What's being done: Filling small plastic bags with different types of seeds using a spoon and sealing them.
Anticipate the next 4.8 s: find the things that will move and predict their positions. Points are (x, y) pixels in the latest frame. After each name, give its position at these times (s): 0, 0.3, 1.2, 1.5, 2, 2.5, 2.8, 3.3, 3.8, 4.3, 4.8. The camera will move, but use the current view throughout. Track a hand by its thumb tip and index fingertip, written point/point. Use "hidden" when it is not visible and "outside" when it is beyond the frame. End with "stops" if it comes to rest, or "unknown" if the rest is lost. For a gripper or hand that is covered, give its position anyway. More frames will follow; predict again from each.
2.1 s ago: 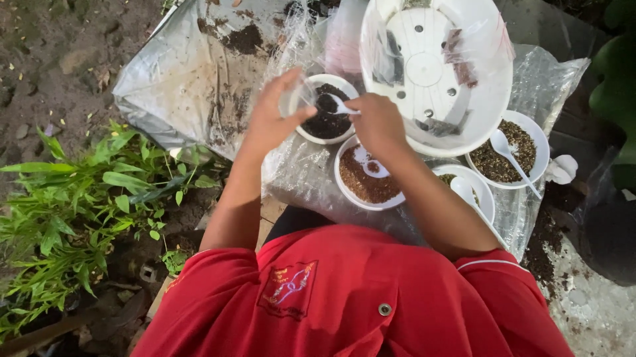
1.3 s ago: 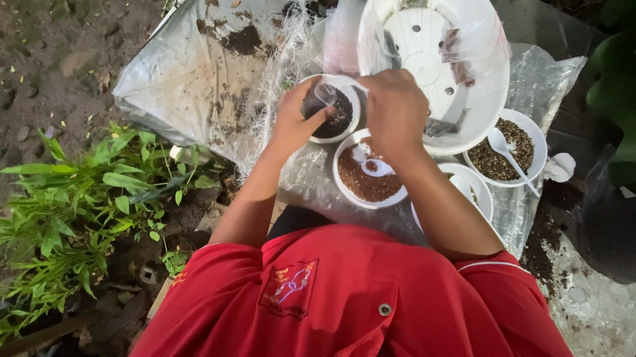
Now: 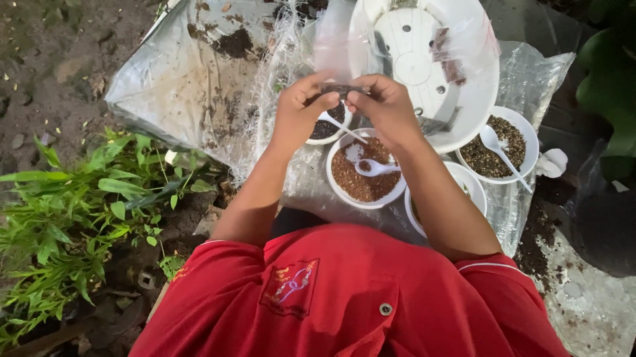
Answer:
small clear zip bag of black seeds: (340, 86) (357, 90) (345, 90) (342, 87) (337, 97) (343, 101) (344, 109) (418, 41) (365, 24) (379, 43) (379, 43)
small clear zip bag of black seeds: hidden hidden hidden hidden hidden hidden hidden hidden hidden (331, 26) (328, 60)
left hand: (339, 93)/(335, 75) (342, 93)/(341, 75) (341, 89)/(341, 87) (339, 87)/(343, 88) (335, 85)/(340, 85) (338, 91)/(342, 90) (339, 98)/(340, 100) (290, 83)/(297, 75) (293, 84)/(301, 78) (293, 83)/(301, 79) (316, 93)/(320, 94)
right hand: (348, 97)/(348, 88) (343, 100)/(344, 91) (346, 95)/(346, 90) (348, 93)/(346, 89) (346, 91)/(348, 86) (345, 93)/(344, 87) (353, 99)/(348, 98) (437, 25)/(432, 20) (358, 36)/(362, 10) (339, 47)/(338, 61) (329, 65)/(319, 58)

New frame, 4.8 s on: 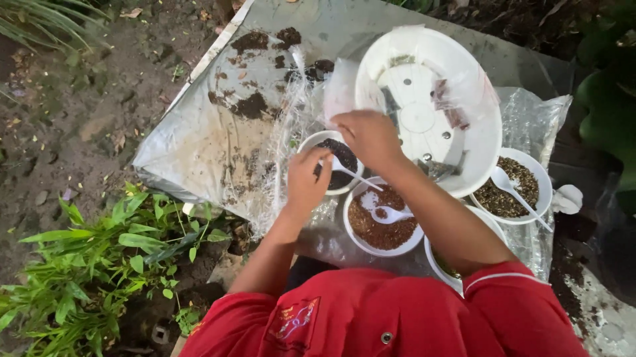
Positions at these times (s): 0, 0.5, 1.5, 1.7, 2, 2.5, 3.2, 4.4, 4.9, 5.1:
small clear zip bag of black seeds: (340, 124) (348, 157) (344, 159) (345, 159) (342, 159) (344, 161) (349, 170) (306, 156) stops
left hand: (331, 154)/(334, 154) (352, 164)/(345, 168) (338, 152)/(339, 158) (342, 156)/(342, 164) (344, 159)/(345, 169) (347, 174)/(340, 184) (358, 184)/(358, 149) (315, 153)/(307, 136) (316, 151)/(310, 135) (317, 151)/(312, 134)
right hand: (341, 128)/(331, 123) (347, 153)/(335, 148) (347, 162)/(341, 141) (352, 161)/(341, 136) (357, 157)/(349, 157) (358, 165)/(353, 173) (356, 179)/(358, 183) (356, 172)/(354, 174) (364, 176)/(364, 179) (360, 179)/(360, 183)

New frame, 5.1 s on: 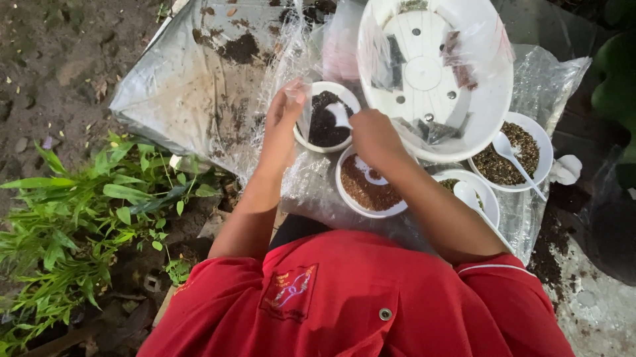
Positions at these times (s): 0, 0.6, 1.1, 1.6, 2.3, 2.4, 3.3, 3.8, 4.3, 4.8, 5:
white plastic spoon: (344, 119) (333, 130) (358, 117) (346, 116) (369, 143) stops
small clear zip bag of black seeds: (297, 105) (295, 106) (313, 115) (321, 111) (310, 101) (318, 105) (335, 86) (340, 91) (340, 102) (340, 113) (344, 112)
left hand: (310, 95)/(306, 77) (307, 99)/(300, 82) (321, 131)/(317, 91) (340, 120)/(335, 87) (283, 85)/(314, 54) (288, 85)/(324, 60) (339, 108)/(334, 96) (336, 102)/(337, 97) (341, 100)/(340, 102) stops
right hand: (356, 135)/(355, 139) (342, 138)/(337, 134) (367, 120)/(359, 121) (363, 116)/(351, 111) (329, 129)/(330, 102) (328, 130)/(330, 115) (349, 105)/(344, 100) (349, 105)/(347, 99) (345, 104)/(344, 102) (345, 109)/(346, 103) (346, 107)/(344, 97)

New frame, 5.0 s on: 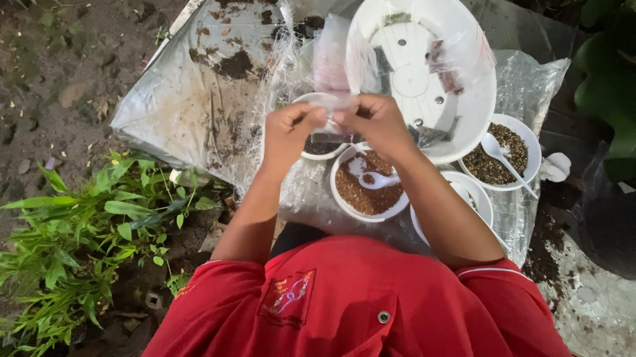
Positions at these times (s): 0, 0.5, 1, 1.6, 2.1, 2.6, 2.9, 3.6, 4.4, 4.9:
small clear zip bag of black seeds: (331, 121) (335, 123) (340, 128) (401, 90) (376, 75) (371, 70) (377, 71) stops
small clear zip bag of mixed seeds: hidden hidden hidden hidden hidden hidden hidden (330, 57) (321, 87) (336, 98)
left hand: (326, 112)/(327, 116) (328, 108)/(328, 110) (329, 112)/(332, 113) (331, 134)/(321, 117) (334, 137)/(332, 124) (328, 137)/(328, 125) (325, 136)/(326, 127) (320, 138)/(325, 130) (331, 114)/(328, 98) (341, 117)/(336, 113)
right hand: (333, 116)/(332, 107) (345, 117)/(340, 107) (361, 126)/(351, 121) (437, 72)/(427, 75) (385, 84)/(381, 71) (366, 87)/(374, 62) (346, 90)/(339, 89) (337, 86)/(337, 97) (332, 94)/(330, 89) (344, 121)/(340, 111)

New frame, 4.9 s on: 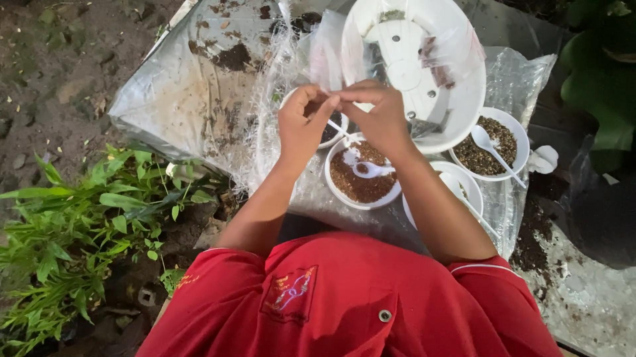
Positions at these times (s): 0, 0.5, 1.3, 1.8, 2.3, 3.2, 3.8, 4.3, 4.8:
white plastic spoon: (492, 150) (492, 150) (492, 150) (492, 150) (495, 148) (501, 146) (507, 162) (519, 159) (551, 150)
small clear zip bag of mixed seeds: (331, 79) (363, 108) (436, 133) (486, 149) (519, 161) (470, 140) (457, 131) (473, 143) (483, 132)
left hand: (335, 98)/(331, 95) (362, 112)/(366, 112) (433, 138)/(434, 142) (480, 151)/(478, 153) (515, 183)/(537, 156) (486, 140)/(481, 114) (447, 123)/(468, 108) (489, 172)/(489, 120) (488, 149)/(495, 110)
right hand: (338, 102)/(335, 92) (364, 124)/(364, 107) (444, 140)/(442, 133) (501, 151)/(489, 146) (540, 169)/(527, 162) (505, 158)/(507, 147) (515, 174)/(509, 164) (522, 168)/(517, 160) (545, 159)/(540, 150)

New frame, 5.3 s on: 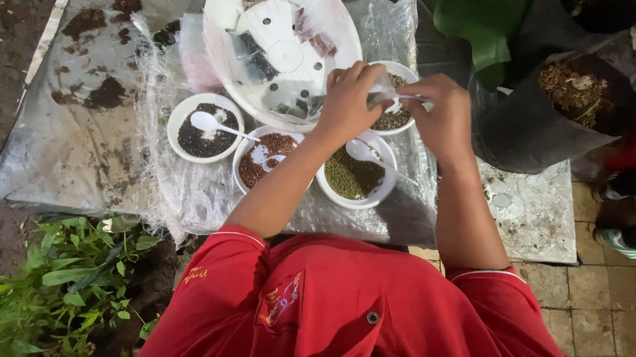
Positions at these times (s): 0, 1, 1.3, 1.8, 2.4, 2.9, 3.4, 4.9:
white plastic spoon: (401, 96) (381, 119) stops
small clear zip bag of mixed seeds: (378, 93) (307, 87) (314, 91) (312, 85) (301, 88) (296, 89) (295, 96) (303, 117)
left hand: (387, 105)/(386, 71) (270, 78)/(307, 39) (307, 96)/(303, 86) (302, 97)/(306, 94) (291, 100)/(292, 88) (299, 112)/(292, 90) (302, 119)/(291, 88) (286, 113)/(291, 115)
right hand: (404, 99)/(399, 88) (315, 105)/(315, 100) (315, 95)/(320, 88) (319, 101)/(321, 97) (317, 103)/(316, 100) (313, 113)/(312, 101) (311, 111)/(309, 104) (319, 109)/(307, 110)

